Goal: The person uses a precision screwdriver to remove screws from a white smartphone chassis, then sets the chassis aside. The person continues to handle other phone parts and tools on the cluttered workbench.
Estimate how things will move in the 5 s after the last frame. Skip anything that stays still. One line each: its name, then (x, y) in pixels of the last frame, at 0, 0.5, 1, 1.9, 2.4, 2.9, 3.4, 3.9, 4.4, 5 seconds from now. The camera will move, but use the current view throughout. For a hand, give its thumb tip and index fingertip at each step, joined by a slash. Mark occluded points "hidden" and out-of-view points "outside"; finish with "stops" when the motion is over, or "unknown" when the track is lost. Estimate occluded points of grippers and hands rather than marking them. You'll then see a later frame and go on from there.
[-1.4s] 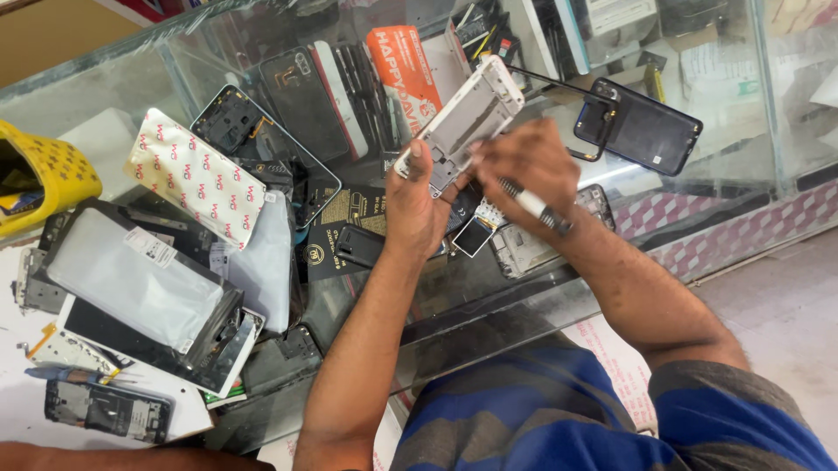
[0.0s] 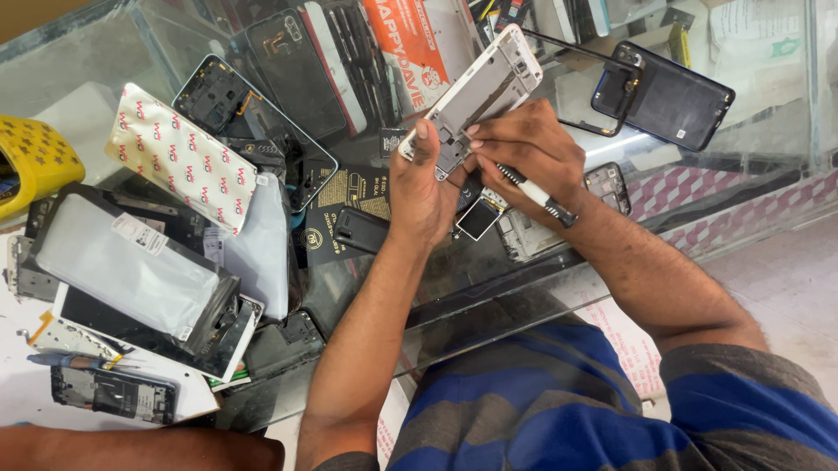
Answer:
white smartphone chassis: (474, 99) (474, 100) (474, 99) (473, 102) (476, 101) (496, 113) (530, 90) (488, 82) (436, 120) (420, 127)
black and white precision screwdriver: (529, 188) (527, 191) (528, 189) (535, 185) (547, 171) (624, 152) (625, 120) (594, 146) (576, 135) (513, 182)
left hand: (417, 125)/(452, 106) (415, 129)/(449, 110) (415, 129)/(450, 110) (414, 131)/(456, 108) (421, 125)/(464, 103) (446, 122)/(470, 109) (479, 120)/(496, 94) (499, 92)/(502, 70) (406, 113)/(445, 76) (377, 113)/(440, 81)
right hand: (474, 152)/(478, 150) (473, 162)/(472, 156) (471, 158)/(472, 155) (479, 151)/(484, 143) (503, 128)/(506, 123) (597, 143)/(591, 89) (602, 86)/(585, 91) (536, 116)/(532, 107) (540, 123)/(535, 97) (466, 171)/(466, 148)

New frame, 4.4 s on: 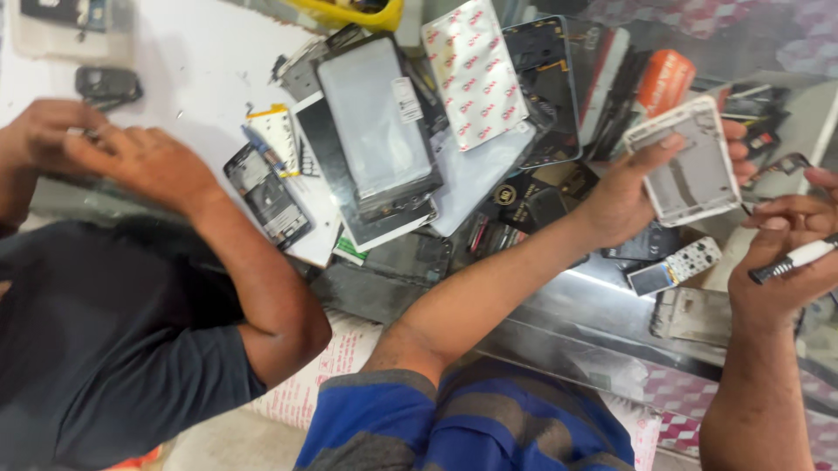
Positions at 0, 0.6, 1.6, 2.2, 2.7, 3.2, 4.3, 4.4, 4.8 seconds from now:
white smartphone chassis: (683, 164) (666, 160) (675, 165) (686, 171) (679, 171) (686, 175) (680, 172) stops
black and white precision screwdriver: (805, 254) (732, 254) (722, 250) (715, 261) (712, 259) (713, 264) (714, 262) (716, 262) (735, 267)
left hand: (676, 141)/(716, 137) (652, 125)/(710, 138) (657, 119)/(717, 145) (670, 125)/(728, 156) (667, 127)/(727, 157) (674, 126)/(740, 158) (668, 121)/(737, 153) (669, 121)/(737, 151) (661, 119)/(730, 151)
right hand: (786, 225)/(783, 202) (695, 218)/(705, 201) (690, 212)/(700, 207) (685, 221)/(694, 214) (684, 222)/(691, 217) (687, 222)/(693, 222) (687, 221)/(692, 217) (691, 220)/(695, 216) (689, 230)/(718, 208)

